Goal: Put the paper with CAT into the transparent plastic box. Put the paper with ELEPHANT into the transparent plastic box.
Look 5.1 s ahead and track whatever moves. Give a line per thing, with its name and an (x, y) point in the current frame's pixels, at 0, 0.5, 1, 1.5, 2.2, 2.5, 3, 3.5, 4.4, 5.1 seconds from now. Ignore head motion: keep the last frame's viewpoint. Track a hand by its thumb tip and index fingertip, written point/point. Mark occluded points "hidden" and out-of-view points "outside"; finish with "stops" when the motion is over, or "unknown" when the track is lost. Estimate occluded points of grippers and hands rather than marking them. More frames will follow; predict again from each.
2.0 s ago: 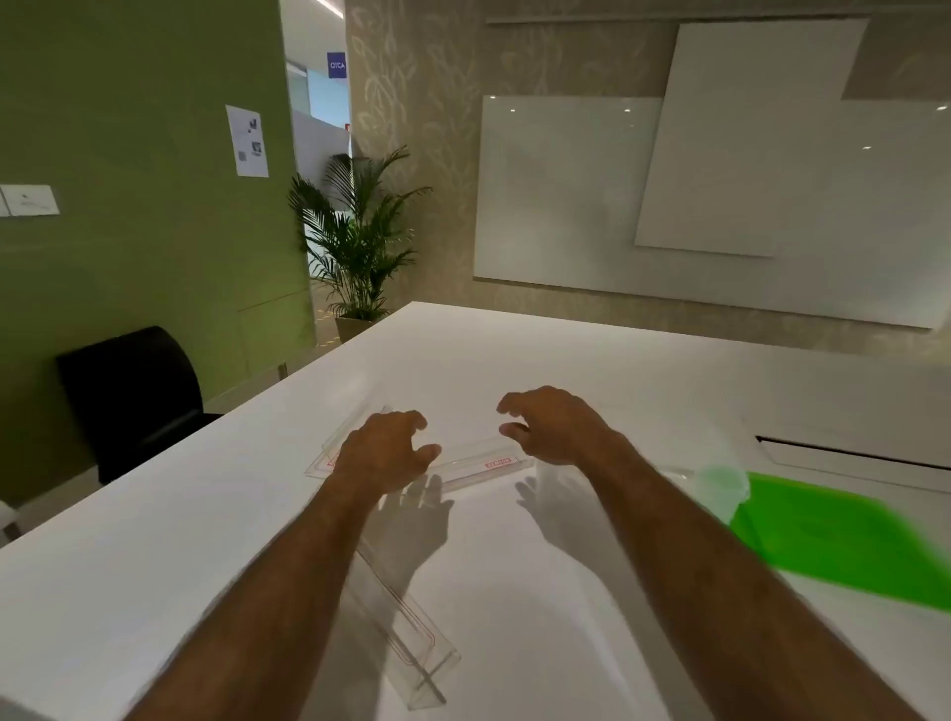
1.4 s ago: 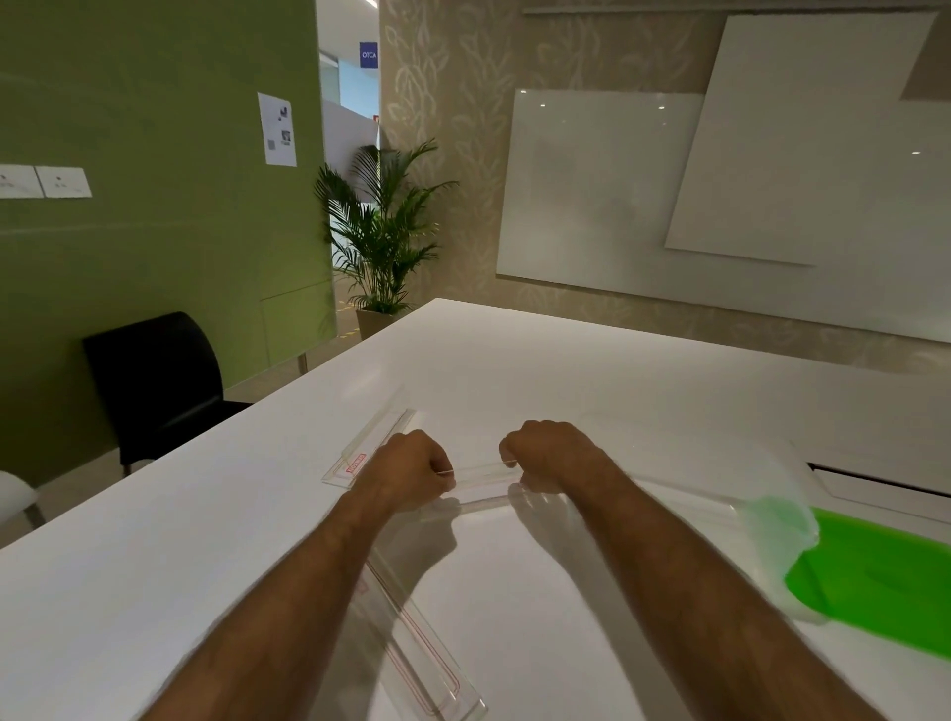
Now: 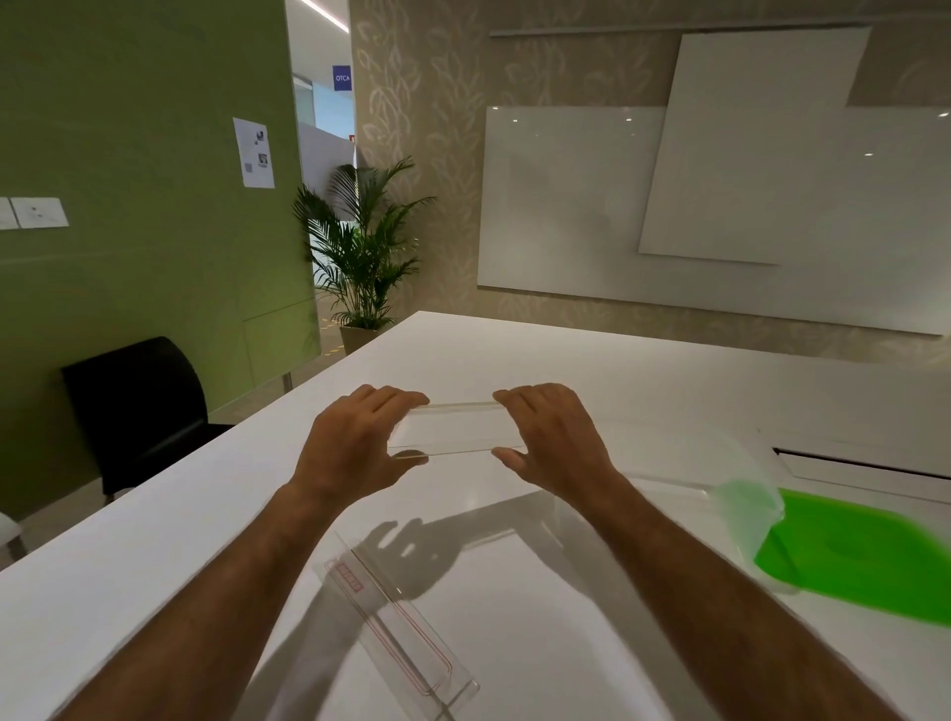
clear name holder with CAT paper: (458, 428) (470, 425) (487, 437) (530, 439) (650, 422) (660, 430) (643, 468) (638, 487) stops
left hand: (423, 460)/(419, 397) (445, 461)/(438, 404) (464, 477)/(461, 412) (511, 473)/(504, 411) (599, 450)/(597, 400) (606, 451)/(609, 411) (594, 476)/(596, 445) (587, 492)/(596, 457) (597, 407)/(558, 335) (446, 413)/(396, 345)
right hand: (500, 454)/(505, 397) (529, 430)/(537, 409) (546, 441)/(546, 394) (576, 465)/(591, 413) (692, 463)/(685, 410) (704, 454)/(693, 424) (690, 481)/(671, 451) (685, 501)/(666, 468) (643, 408)/(685, 342) (502, 415)/(530, 347)

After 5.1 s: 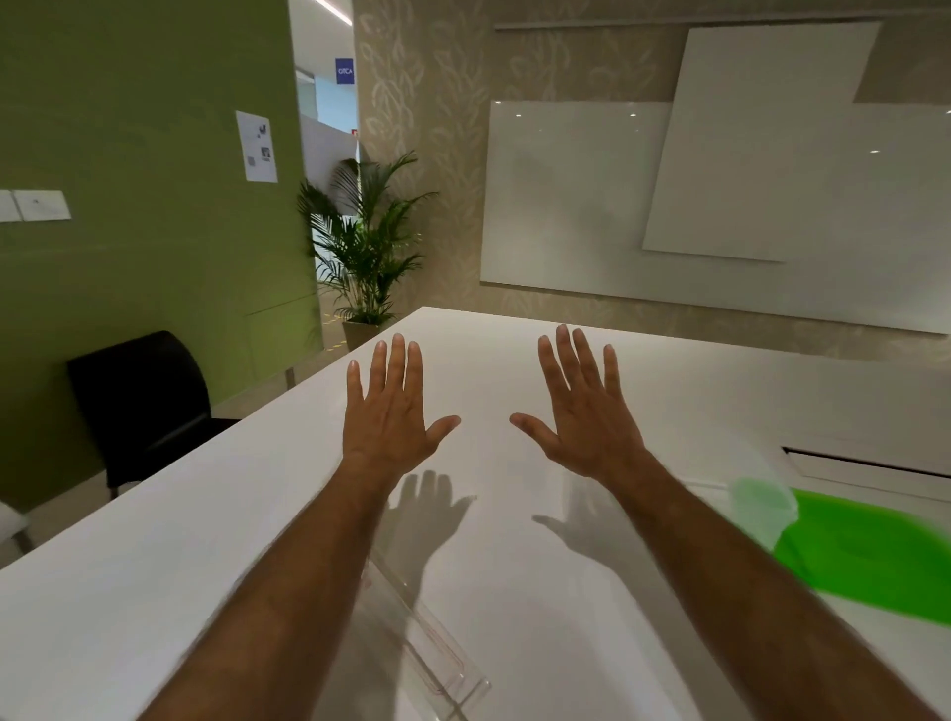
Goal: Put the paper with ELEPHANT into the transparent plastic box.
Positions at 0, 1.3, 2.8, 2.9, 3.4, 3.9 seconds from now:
clear name holder with ELEPHANT paper: hidden (375, 450) (479, 419) (487, 416) (514, 399) (540, 401)
left hand: (453, 409)/(403, 341) (367, 447)/(363, 443) (435, 431)/(436, 402) (440, 431)/(440, 399) (495, 437)/(476, 371) (522, 434)/(497, 379)
right hand: (510, 412)/(538, 343) (399, 436)/(390, 415) (521, 429)/(515, 404) (528, 433)/(522, 403) (542, 433)/(548, 373) (572, 429)/(581, 369)

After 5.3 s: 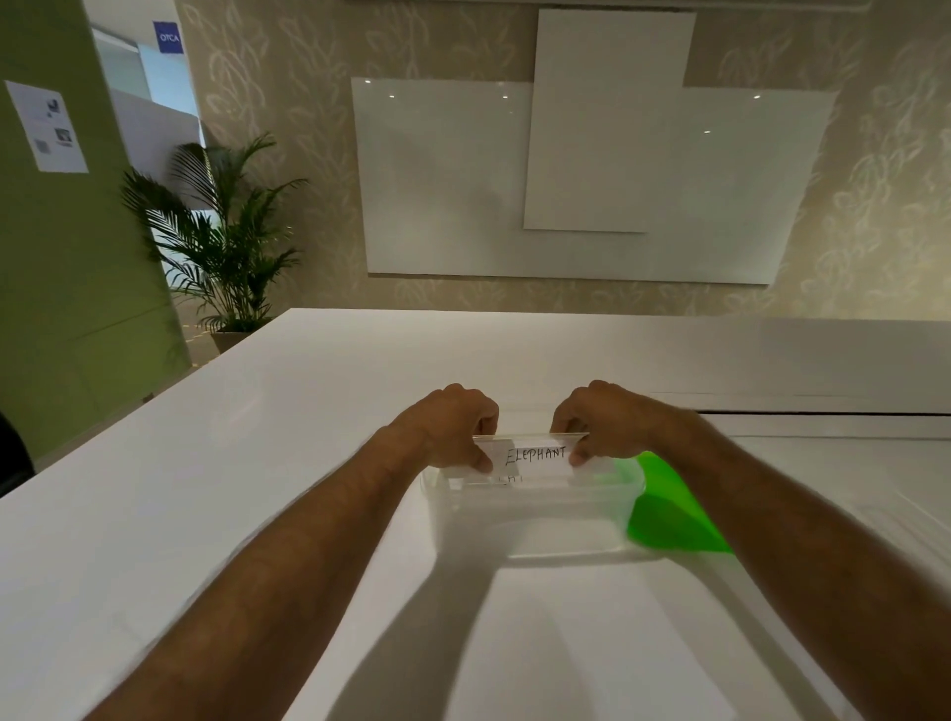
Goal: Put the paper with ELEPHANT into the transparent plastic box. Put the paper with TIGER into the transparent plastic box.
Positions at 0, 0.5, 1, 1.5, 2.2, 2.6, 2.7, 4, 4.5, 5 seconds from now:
clear name holder with ELEPHANT paper: (528, 455) (521, 452) (518, 469) stops
clear name holder with TIGER paper: (282, 690) (282, 690) (282, 690) (282, 690) (282, 690) (282, 690) (282, 690) (265, 672) (309, 577) (385, 547)
left hand: (487, 468)/(481, 440) (481, 467)/(477, 439) (478, 483)/(478, 449) (504, 422)/(493, 394) (500, 428)/(463, 344) (439, 446)/(399, 356) (413, 456)/(371, 364) (138, 620)/(137, 624) (221, 556)/(214, 564) (284, 500)/(289, 531)
right hand: (573, 464)/(558, 439) (560, 463)/(546, 441) (554, 476)/(542, 452) (535, 402)/(540, 373) (524, 408)/(576, 335) (475, 431)/(525, 346) (451, 441)/(499, 353) (200, 696)/(201, 704) (274, 662)/(304, 574) (390, 578)/(391, 533)

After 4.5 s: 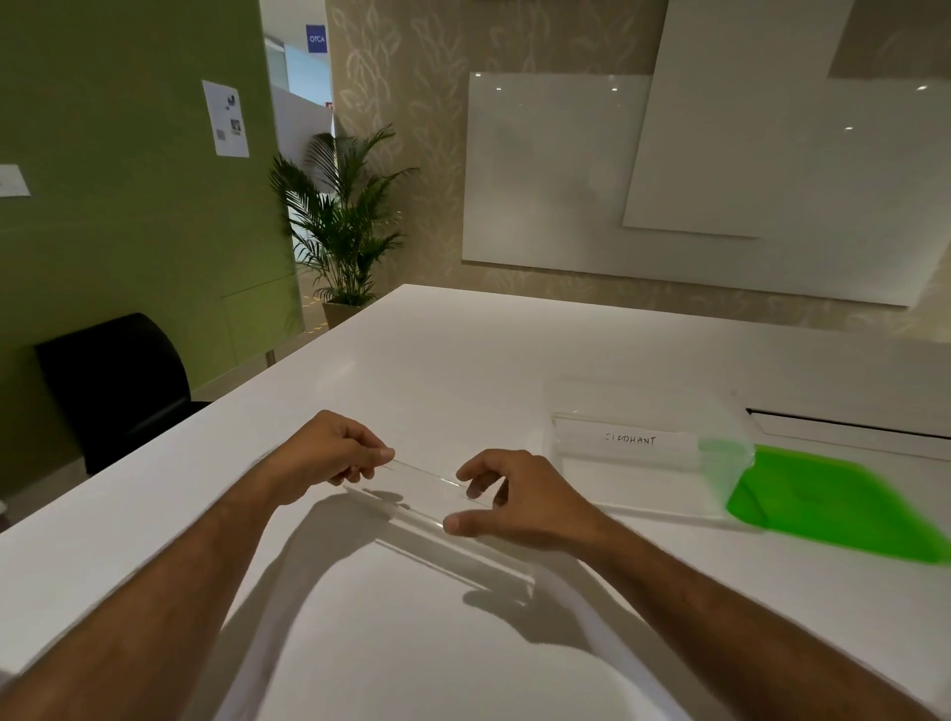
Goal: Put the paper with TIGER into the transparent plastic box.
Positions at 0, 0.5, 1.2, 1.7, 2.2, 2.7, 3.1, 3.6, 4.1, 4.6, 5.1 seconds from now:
clear name holder with TIGER paper: (426, 502) (495, 488) (571, 431) (616, 415) (650, 404) (636, 441) (630, 475) (629, 473) hidden hidden hidden
left hand: (391, 456)/(385, 461) (447, 419)/(440, 448) (514, 372)/(524, 385) (577, 411)/(565, 388) (620, 408)/(611, 383) (608, 442)/(600, 419) (594, 458)/(593, 451) (599, 442)/(599, 434) (651, 387)/(612, 312) (678, 411)/(635, 326) (810, 472)/(759, 367)
right hand: (448, 525)/(460, 476) (527, 490)/(526, 459) (601, 417)/(600, 416) (648, 430)/(645, 404) (679, 417)/(673, 389) (667, 452)/(659, 427) (668, 483)/(655, 462) (657, 446)/(649, 425) (665, 378)/(710, 310) (705, 411)/(763, 343) (861, 486)/(946, 409)

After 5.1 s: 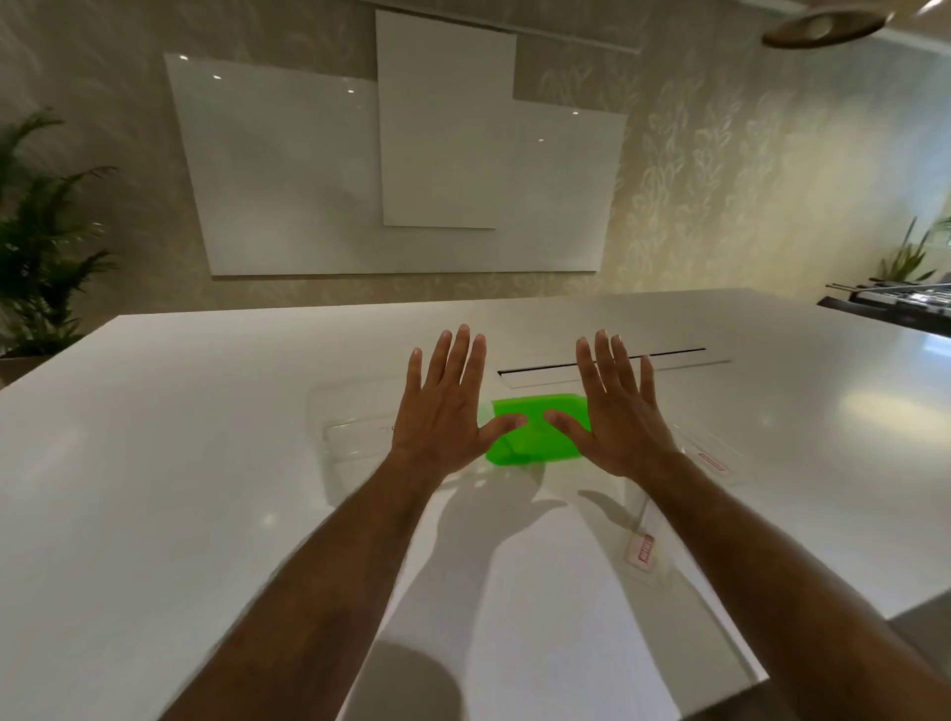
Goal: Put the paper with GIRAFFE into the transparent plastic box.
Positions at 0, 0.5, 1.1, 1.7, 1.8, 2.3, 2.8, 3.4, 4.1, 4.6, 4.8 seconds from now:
clear name holder with GIRAFFE paper: (648, 531) (648, 531) (661, 525) (632, 492) (622, 489) (606, 482) (598, 459) (592, 450) (572, 411) (465, 370) (429, 373)
left hand: (519, 412)/(474, 338) (633, 458)/(585, 387) (677, 529)/(646, 536) (609, 451)/(606, 492) (604, 451)/(616, 497) (593, 455)/(617, 490) (612, 465)/(581, 447) (578, 482)/(569, 425) (543, 447)/(535, 391) (431, 402)/(429, 361) (395, 403)/(393, 368)
right hand: (551, 412)/(586, 342) (678, 449)/(667, 400) (682, 505)/(664, 487) (676, 472)/(651, 470) (665, 468)/(643, 464) (642, 466)/(624, 449) (646, 485)/(609, 403) (634, 472)/(605, 419) (606, 445)/(592, 394) (501, 388)/(483, 351) (469, 384)/(448, 353)

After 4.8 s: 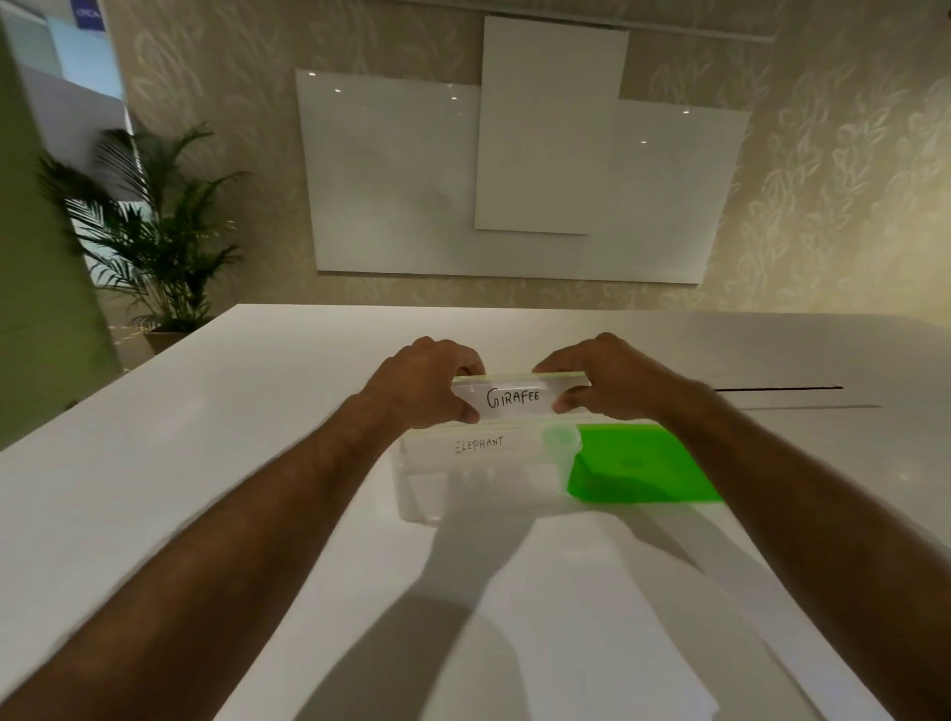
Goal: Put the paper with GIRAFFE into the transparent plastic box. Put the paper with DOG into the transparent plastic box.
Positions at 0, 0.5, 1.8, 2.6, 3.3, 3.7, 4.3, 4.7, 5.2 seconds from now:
clear name holder with GIRAFFE paper: (516, 395) (488, 426) (491, 477) stops
clear name holder with red-printed paper: (830, 505) (830, 505) (830, 505) (830, 505) (830, 505) (830, 505) (847, 506) (851, 519) (836, 500)
left hand: (476, 422)/(477, 384) (445, 443)/(454, 417) (438, 450)/(456, 453) (507, 391)/(465, 316) (682, 434)/(645, 347) (774, 494)/(759, 400) (806, 536)/(837, 457) (815, 533)/(853, 478) (768, 517)/(785, 516)
right hand: (557, 410)/(537, 373) (536, 429)/(510, 408) (529, 447)/(507, 434) (583, 401)/(621, 336) (762, 448)/(814, 384) (858, 483)/(923, 433) (855, 554)/(877, 530) (881, 561)/(884, 529) (883, 549)/(894, 540)

